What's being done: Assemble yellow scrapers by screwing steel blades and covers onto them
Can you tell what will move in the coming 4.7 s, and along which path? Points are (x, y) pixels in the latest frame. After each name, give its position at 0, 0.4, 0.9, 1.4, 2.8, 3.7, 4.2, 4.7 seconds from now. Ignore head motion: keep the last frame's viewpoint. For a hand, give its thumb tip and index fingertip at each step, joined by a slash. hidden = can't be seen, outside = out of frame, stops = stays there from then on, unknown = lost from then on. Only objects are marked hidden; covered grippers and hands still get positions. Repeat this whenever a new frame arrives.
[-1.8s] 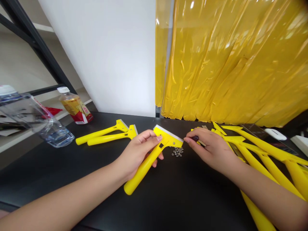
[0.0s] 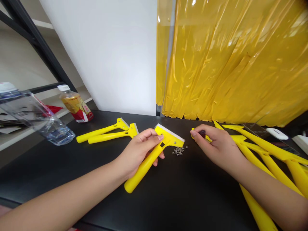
yellow scraper with blade: (152, 157) (152, 157) (152, 157) (152, 160) (154, 172) (153, 171) (152, 166) (152, 165)
small dark-handled screwdriver: (201, 133) (201, 133) (202, 132) (203, 130) (204, 158) (183, 155) (187, 153) (185, 151)
left hand: (165, 136)/(162, 140) (165, 136)/(162, 141) (165, 136)/(163, 141) (165, 140)/(163, 144) (174, 158)/(170, 159) (173, 156)/(168, 157) (171, 148)/(164, 150) (170, 148)/(163, 150)
right hand: (192, 133)/(194, 140) (192, 132)/(194, 139) (193, 132)/(195, 138) (194, 129)/(197, 138) (196, 157)/(194, 160) (191, 161)/(186, 161) (189, 157)/(194, 162) (193, 155)/(197, 165)

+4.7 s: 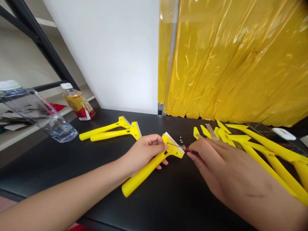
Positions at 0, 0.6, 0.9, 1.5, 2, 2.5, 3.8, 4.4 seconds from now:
left hand: (172, 147)/(165, 149) (171, 145)/(164, 148) (171, 146)/(164, 149) (169, 144)/(164, 148) stops
right hand: (195, 154)/(199, 165) (201, 155)/(194, 164) (191, 153)/(197, 154) (191, 151)/(196, 156) (194, 150)/(192, 152) (190, 155)/(196, 159) (191, 153)/(195, 154) (190, 151)/(195, 151)

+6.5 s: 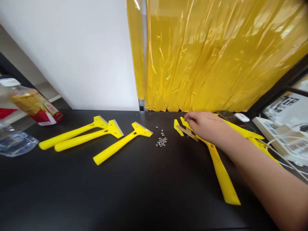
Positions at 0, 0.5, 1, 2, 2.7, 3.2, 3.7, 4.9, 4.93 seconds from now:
small dark-handled screwdriver: hidden (214, 145) (215, 147) hidden (176, 136) (173, 142) (172, 145) hidden hidden
yellow scraper handle: (218, 166) (221, 175) (209, 150) (140, 163) (141, 167) (139, 173) (133, 178) (134, 173) (134, 173)
steel blade: (187, 132) (187, 132) (187, 132) (181, 129) (169, 141) (164, 145) (160, 149) (156, 146) (156, 146)
right hand: (191, 120)/(186, 121) (205, 146)/(215, 149) (199, 148)/(215, 158) (186, 132)/(187, 132) (165, 138)/(175, 146) (160, 147)/(173, 152) (161, 149)/(168, 155) (156, 151)/(164, 160) (156, 151)/(164, 161)

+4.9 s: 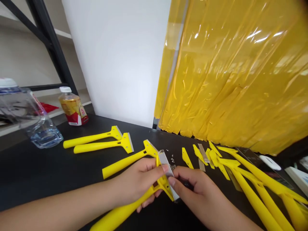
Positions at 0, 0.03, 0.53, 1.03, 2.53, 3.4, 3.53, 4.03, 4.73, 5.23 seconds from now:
small dark-handled screwdriver: hidden hidden (201, 185) (213, 158) hidden (187, 173) (184, 176) (187, 177) (192, 177) (203, 222)
yellow scraper handle: (140, 201) (140, 202) (142, 198) (140, 197) (139, 200) (140, 202) (140, 204) (140, 204) (130, 208) (164, 177)
steel blade: (168, 175) (168, 175) (169, 171) (169, 169) (169, 174) (172, 178) (174, 177) (173, 174) (170, 164) (177, 165)
yellow plastic cover plate: (187, 158) (187, 158) (187, 158) (187, 158) (189, 170) (172, 175) (170, 178) (169, 177) (166, 169) (175, 174)
left hand: (170, 164)/(164, 182) (170, 165)/(164, 183) (171, 167)/(164, 180) (171, 166)/(164, 178) (171, 170)/(164, 183) (170, 168)/(167, 182) (173, 169)/(167, 184) (170, 170)/(165, 180) (169, 174)/(163, 181) (167, 180)/(172, 160)
right hand: (168, 181)/(174, 195) (167, 182)/(174, 196) (188, 187)/(182, 184) (200, 162)/(199, 161) (192, 172)/(191, 172) (172, 175)/(172, 179) (169, 179)/(171, 181) (171, 176)/(173, 185) (173, 177)/(178, 184) (179, 178)/(181, 191)

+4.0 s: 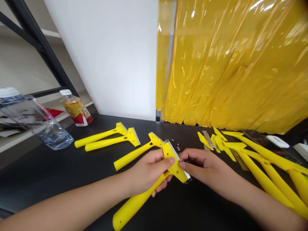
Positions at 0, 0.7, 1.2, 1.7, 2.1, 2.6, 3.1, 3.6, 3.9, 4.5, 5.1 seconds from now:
small dark-handled screwdriver: (193, 161) (197, 161) (210, 198) (198, 155) (202, 157) (207, 159) (212, 153) (208, 156) (208, 156) (209, 156) hidden
yellow scraper handle: (151, 188) (142, 193) (170, 163) (154, 182) (151, 182) (153, 187) (153, 186) (153, 190) (152, 190) (152, 190) (149, 175)
steel blade: (179, 160) (176, 152) (182, 152) (175, 145) (169, 142) (171, 145) (172, 145) (174, 149) (174, 149) (174, 148) (167, 138)
yellow plastic cover plate: (175, 162) (171, 156) (179, 159) (173, 151) (168, 148) (170, 153) (171, 152) (173, 156) (173, 156) (174, 156) (165, 144)
left hand: (176, 157)/(172, 166) (175, 160)/(170, 167) (174, 166)/(176, 148) (177, 154)/(178, 175) (172, 150)/(171, 167) (175, 155)/(172, 181) (174, 151)/(172, 175) (178, 157)/(172, 181) (176, 156)/(172, 181) (177, 156)/(172, 182) (169, 143)/(166, 162)
right hand: (177, 162)/(180, 170) (179, 162)/(185, 169) (184, 163)/(188, 174) (186, 158)/(191, 169) (191, 143)/(185, 148) (188, 156)/(188, 164) (193, 147)/(185, 151) (190, 155)/(186, 154) (188, 155)/(186, 157) (190, 155)/(187, 160) (192, 151)/(180, 147)

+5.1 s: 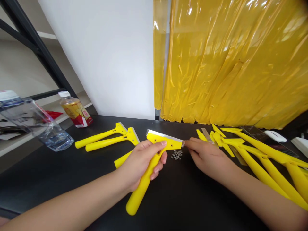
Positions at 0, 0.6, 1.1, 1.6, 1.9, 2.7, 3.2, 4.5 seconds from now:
small dark-handled screwdriver: hidden hidden hidden (196, 164) (196, 163) (207, 137) (196, 141) (204, 140)
steel blade: (166, 136) (167, 136) (171, 142) (169, 137) (170, 138) (166, 135) (164, 136) (164, 137)
yellow plastic cover plate: (164, 142) (165, 142) (169, 148) (167, 144) (168, 145) (164, 141) stops
left hand: (167, 141)/(165, 159) (168, 142)/(166, 161) (170, 147)/(168, 171) (168, 142)/(166, 166) (170, 144)/(167, 166) (168, 142)/(165, 155) (167, 141)/(164, 152) (167, 143)/(164, 152)
right hand: (191, 148)/(179, 145) (188, 149)/(182, 150) (186, 153)/(183, 156) (188, 148)/(189, 157) (190, 149)/(191, 158) (197, 135)/(192, 138) (190, 142)/(189, 142) (194, 140)/(194, 141)

